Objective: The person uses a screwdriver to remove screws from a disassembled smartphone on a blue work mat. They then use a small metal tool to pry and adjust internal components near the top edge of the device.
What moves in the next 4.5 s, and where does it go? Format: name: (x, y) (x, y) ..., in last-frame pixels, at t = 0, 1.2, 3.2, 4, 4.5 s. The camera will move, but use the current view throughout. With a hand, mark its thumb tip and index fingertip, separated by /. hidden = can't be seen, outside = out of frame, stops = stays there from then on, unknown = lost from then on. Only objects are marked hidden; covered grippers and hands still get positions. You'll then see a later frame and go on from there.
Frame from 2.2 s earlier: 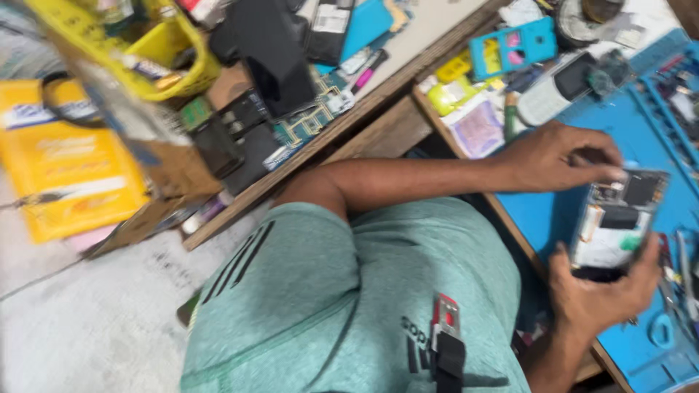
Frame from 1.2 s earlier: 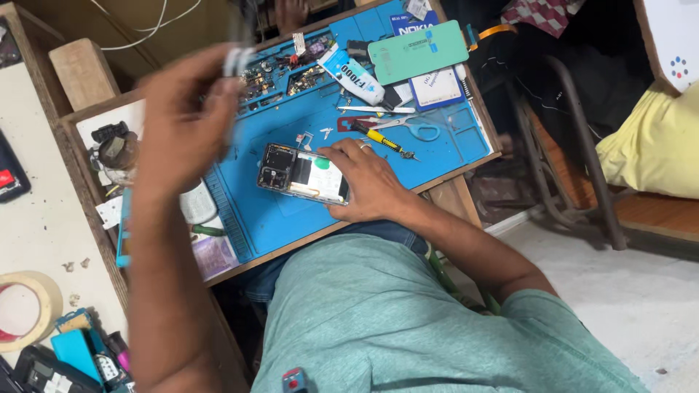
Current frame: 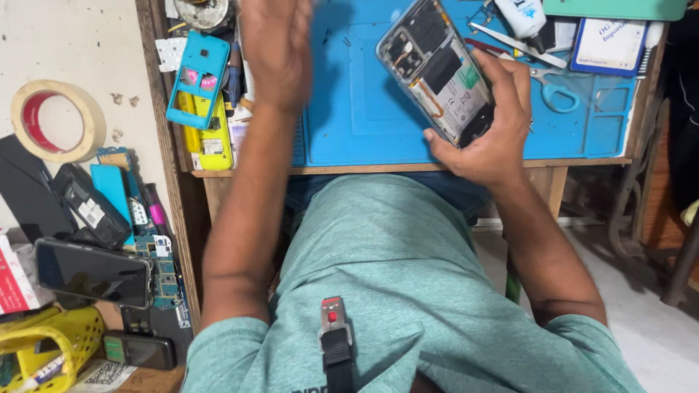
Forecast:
opened smartphone with exposed battery: (437, 72) (351, 63) (347, 78) (348, 72) (340, 78)
right hand: (425, 131)/(471, 58) (413, 136)/(433, 101) outside (630, 80)/(562, 29) (524, 64)/(529, 50)

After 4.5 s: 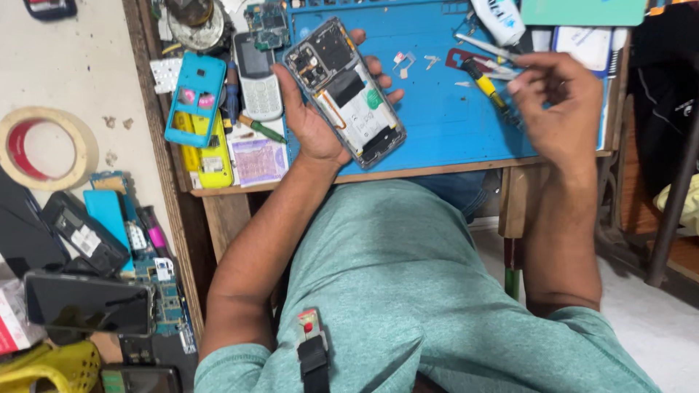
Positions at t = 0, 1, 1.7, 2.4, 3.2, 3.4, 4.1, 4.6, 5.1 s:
opened smartphone with exposed battery: (344, 94) (356, 98) (361, 107) (362, 110) (358, 113) (359, 113) (356, 112) (354, 111) (392, 118)
small thin metal pry tool: (463, 84) (462, 86) (525, 81) (466, 105) (483, 136) (506, 119) (476, 106) (461, 104) (441, 100)
left hand: (267, 67)/(361, 34) (284, 65)/(382, 41) (301, 69)/(376, 67) (301, 74)/(375, 74) (292, 83)/(361, 84) (293, 82)/(365, 84) (283, 83)/(345, 83) (286, 81)/(345, 81) (351, 69)/(416, 75)
right hand: (516, 77)/(520, 64) (483, 99)/(481, 90) (548, 73)/(556, 76) (485, 106)/(479, 102) (503, 135)/(500, 133) (534, 126)/(534, 124) (504, 120)/(495, 118) (507, 136)/(499, 134) (461, 102)/(452, 89)

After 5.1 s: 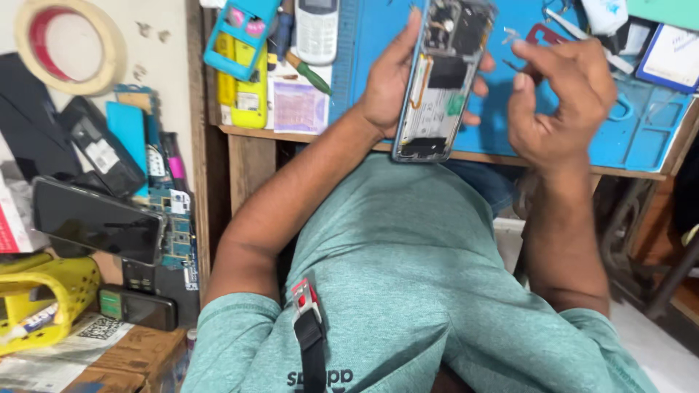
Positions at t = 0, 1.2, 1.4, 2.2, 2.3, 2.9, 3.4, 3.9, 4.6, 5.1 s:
opened smartphone with exposed battery: (442, 79) (426, 86) (425, 84) (426, 86) (427, 87) (427, 88) (439, 89) (438, 90) (446, 97) (455, 86)
small thin metal pry tool: (511, 66) hidden hidden hidden hidden hidden hidden hidden (570, 27) (464, 33)
left hand: (408, 11)/(482, 33) (420, 21)/(475, 38) (417, 22)/(474, 37) (418, 23)/(475, 42) (419, 24)/(476, 42) (419, 27)/(475, 45) (416, 29)/(479, 49) (419, 24)/(487, 29) (408, 24)/(504, 28) (406, 15)/(497, 16)
right hand: (525, 73)/(520, 55) (449, 18)/(461, 15) (454, 16)/(465, 13) (450, 10)/(462, 12) (454, 10)/(466, 12) (452, 17)/(463, 18) outside outside (584, 25)/(588, 22) (468, 52)/(482, 44)

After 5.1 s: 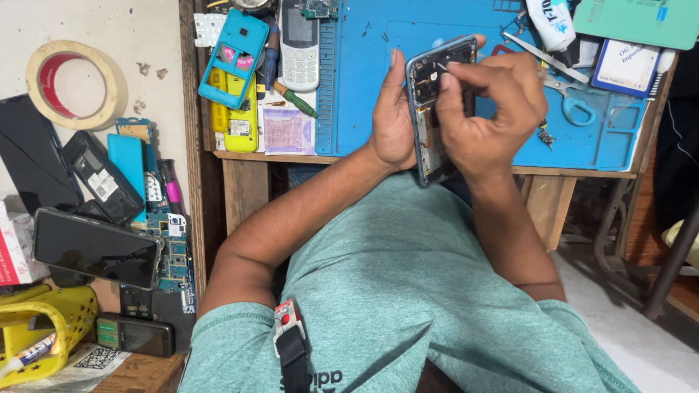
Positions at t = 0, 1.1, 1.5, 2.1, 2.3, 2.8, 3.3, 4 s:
opened smartphone with exposed battery: (439, 111) (429, 103) (429, 90) (434, 110) (440, 108) (441, 103) (443, 101) (434, 109)
left hand: (392, 53)/(471, 51) (386, 45)/(457, 29) (392, 42)/(463, 28) (392, 55)/(469, 43) (393, 58)/(466, 42) (394, 59)/(464, 52) (396, 62)/(469, 55) (374, 50)/(461, 46)
right hand: (447, 82)/(458, 75) (471, 30)/(480, 38) (430, 63)/(443, 60) (464, 48)/(474, 55) (474, 38)/(484, 50) (425, 86)/(435, 80) (427, 86)/(436, 80) (442, 119)/(449, 119)

